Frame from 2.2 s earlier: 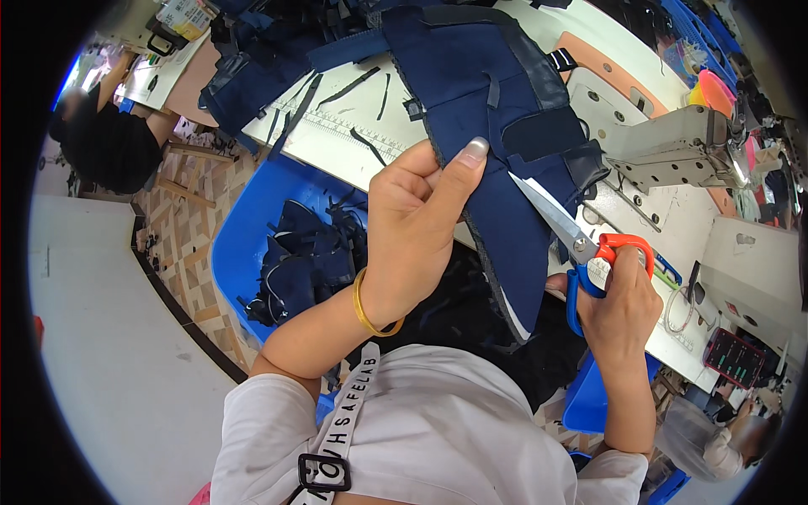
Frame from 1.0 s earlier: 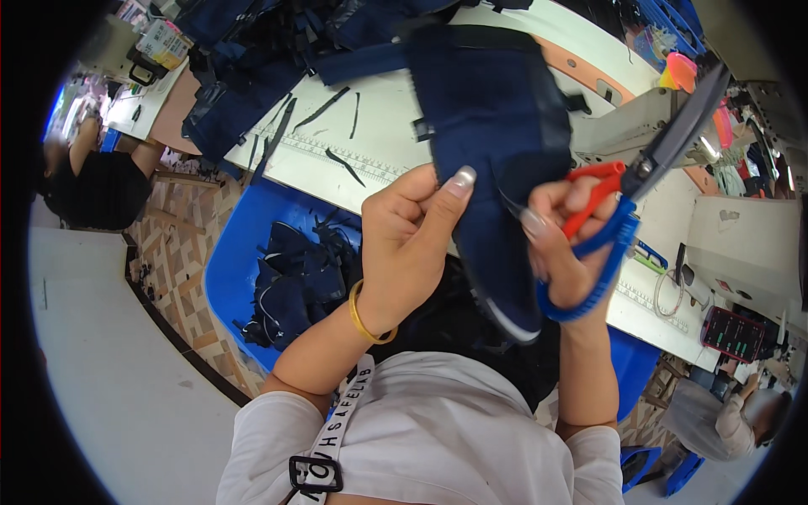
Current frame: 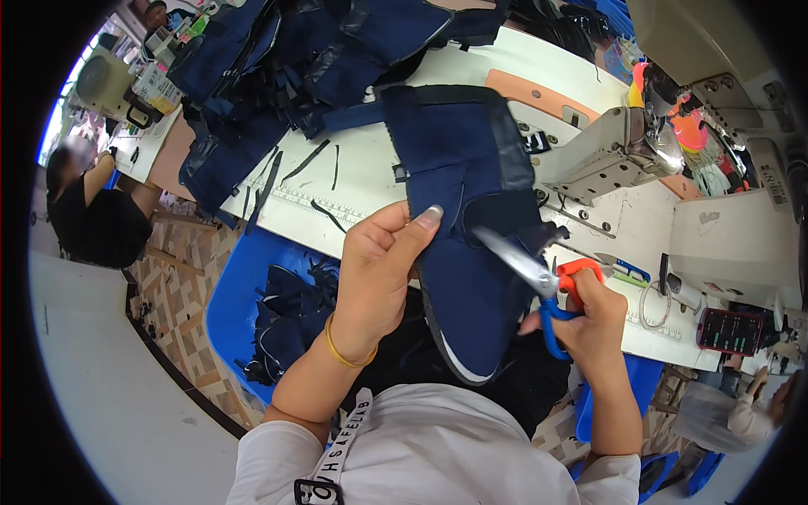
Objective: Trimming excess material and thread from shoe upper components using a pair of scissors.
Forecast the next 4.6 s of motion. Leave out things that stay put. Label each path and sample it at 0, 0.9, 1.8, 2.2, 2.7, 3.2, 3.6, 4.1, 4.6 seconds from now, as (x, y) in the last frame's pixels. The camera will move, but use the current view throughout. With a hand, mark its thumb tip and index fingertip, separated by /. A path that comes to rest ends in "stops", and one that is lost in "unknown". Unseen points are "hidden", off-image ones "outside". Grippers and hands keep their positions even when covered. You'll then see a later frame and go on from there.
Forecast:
scissors with red and blue handles: (547, 282) (600, 247) (559, 312) (545, 332) (580, 343) (524, 300) (589, 353) (557, 331) (525, 310)
navy shoe upper: (470, 208) (416, 231) (499, 310) (475, 309) (479, 328) (488, 339) (482, 317) (497, 329) (500, 348)
left hand: (429, 209)/(448, 210) (411, 235)/(433, 183) (474, 271)/(459, 227) (435, 271)/(444, 249) (450, 276)/(459, 257) (455, 281)/(468, 255) (426, 265)/(421, 255) (454, 272)/(426, 279) (453, 293)/(418, 291)
right hand: (529, 314)/(572, 293) (532, 299)/(553, 268) (509, 350)/(515, 353) (553, 374)/(554, 369) (552, 375)/(561, 381) (525, 363)/(516, 360) (537, 354)/(524, 337) (547, 373)/(532, 361) (517, 366)/(500, 359)

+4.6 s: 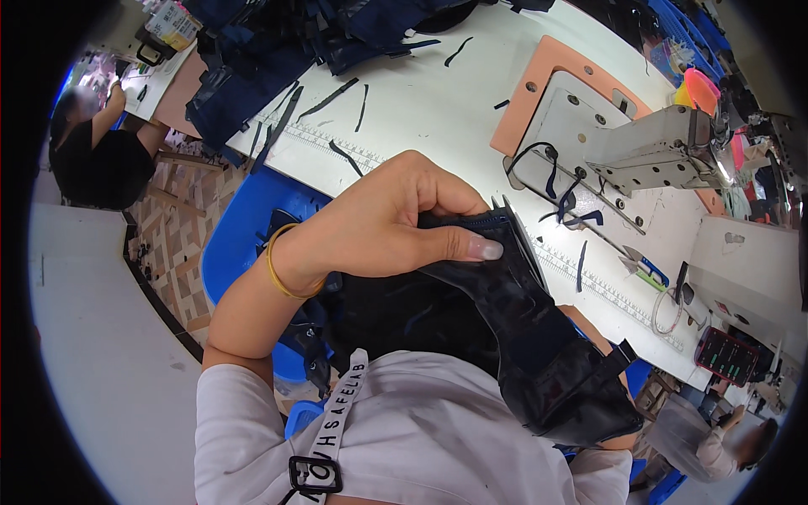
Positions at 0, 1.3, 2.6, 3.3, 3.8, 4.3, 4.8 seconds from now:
scissors with red and blue handles: (545, 288) (543, 239) (474, 233) (569, 224) (579, 241) (576, 250) (565, 249)
navy shoe upper: (530, 328) (444, 150) (432, 149) (440, 181) (480, 206) (480, 224) (501, 218)
left hand: (488, 259)/(447, 251) (437, 225)/(434, 221) (444, 214)/(436, 211) (440, 155)/(427, 113) (428, 202)/(450, 173) (440, 222)/(454, 202) (476, 227)/(485, 210)
right hand: (529, 345)/(512, 335) (555, 278)/(583, 227) (497, 269)/(515, 213) (557, 277)/(602, 239) (564, 285)/(615, 247) (574, 282)/(622, 250) (531, 300)/(598, 254)

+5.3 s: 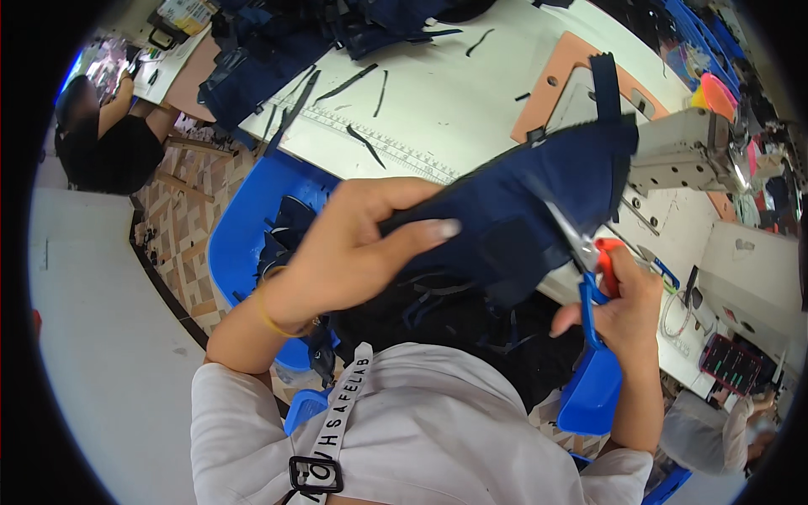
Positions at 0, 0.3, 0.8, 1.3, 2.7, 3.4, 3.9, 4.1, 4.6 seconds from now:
scissors with red and blue handles: (586, 251) (598, 283) (582, 279) (600, 291) (577, 279) (576, 276) (585, 292) (587, 282) (617, 280)
navy shoe upper: (505, 221) (303, 284) hidden hidden hidden hidden hidden hidden hidden
navy shoe upper with glossy black side: hidden hidden outside (528, 151) (531, 165) (541, 165) (548, 166) (553, 161) (394, 84)
left hand: (436, 233)/(447, 222) (281, 283)/(279, 281) (376, 24)/(392, 11) (511, 279)/(532, 235) (527, 252)/(520, 245) (471, 240)/(457, 235) (510, 266)/(503, 264) (514, 262)/(506, 256) (279, 86)/(262, 70)
right hand: (545, 327)/(605, 257) (559, 338)/(608, 292) (548, 328)/(595, 289) (576, 342)/(627, 300) (587, 316)/(618, 274) (566, 316)/(615, 277) (552, 330)/(619, 299) (552, 322)/(624, 289) (560, 338)/(613, 294)

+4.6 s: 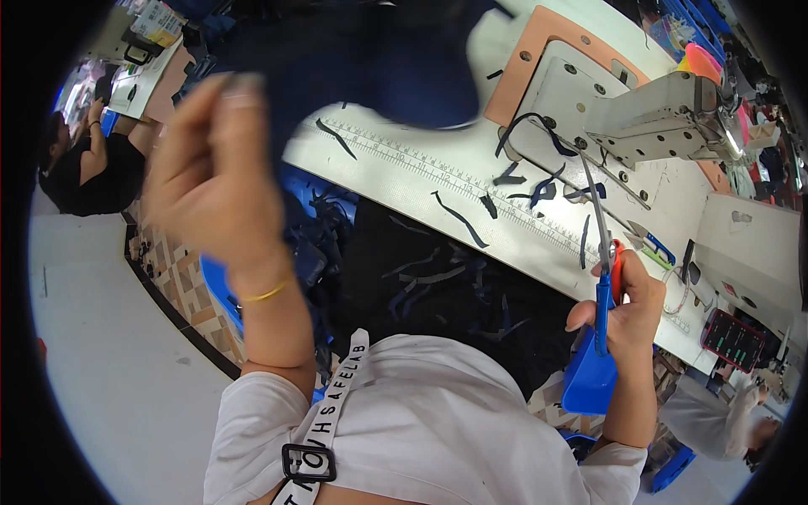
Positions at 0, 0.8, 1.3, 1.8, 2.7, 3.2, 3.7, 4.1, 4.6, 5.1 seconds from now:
scissors with red and blue handles: (606, 252) (605, 258) (599, 242) (581, 285) (586, 306) (580, 311) (573, 312) (571, 306) (587, 324) (587, 304)
navy shoe upper with glossy black side: (347, 69) (475, 147) (419, 186) (417, 207) (392, 132) (378, 136) (382, 144) (430, 230) (338, 143) (353, 101)
left hand: (236, 86)/(219, 74) (523, 245)/(555, 171) (514, 208)/(517, 184) (508, 216)/(515, 191) (483, 225)/(487, 222) (489, 253)/(487, 249) (490, 285)/(493, 268) (454, 255)/(456, 229) (462, 287)/(452, 265) (451, 265)/(464, 244)
right hand: (550, 316)/(603, 267) (549, 269)/(564, 267) (597, 309)/(568, 269) (580, 346)/(582, 327) (592, 372)/(595, 345) (566, 384)/(602, 336) (565, 386)/(592, 329) (565, 382)/(596, 326) (580, 413)/(616, 332) (566, 377)/(624, 307)

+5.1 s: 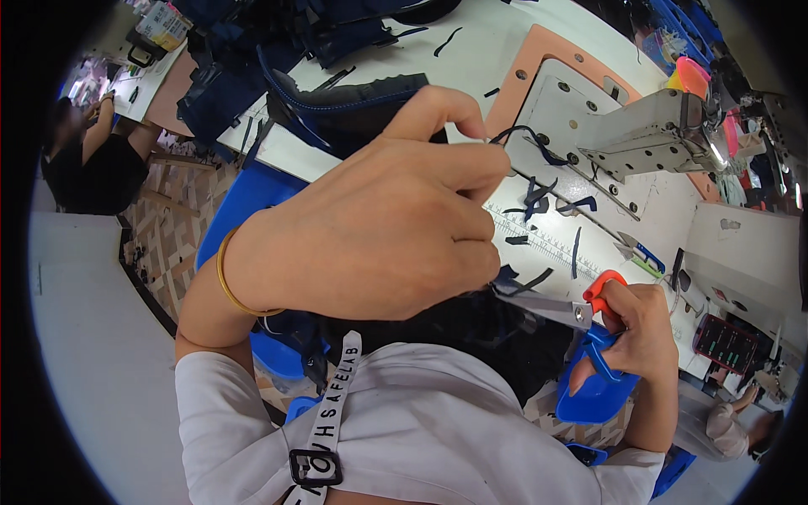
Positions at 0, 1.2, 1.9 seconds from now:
scissors with red and blue handles: (578, 314) (569, 308) (612, 268)
navy shoe upper with glossy black side: (360, 120) (370, 155) (219, 140)
left hand: (449, 278)/(462, 258) (457, 263)/(464, 260) (502, 242)/(513, 227)
right hand: (558, 385)/(614, 317) (555, 371)/(603, 311) (578, 330)/(648, 279)

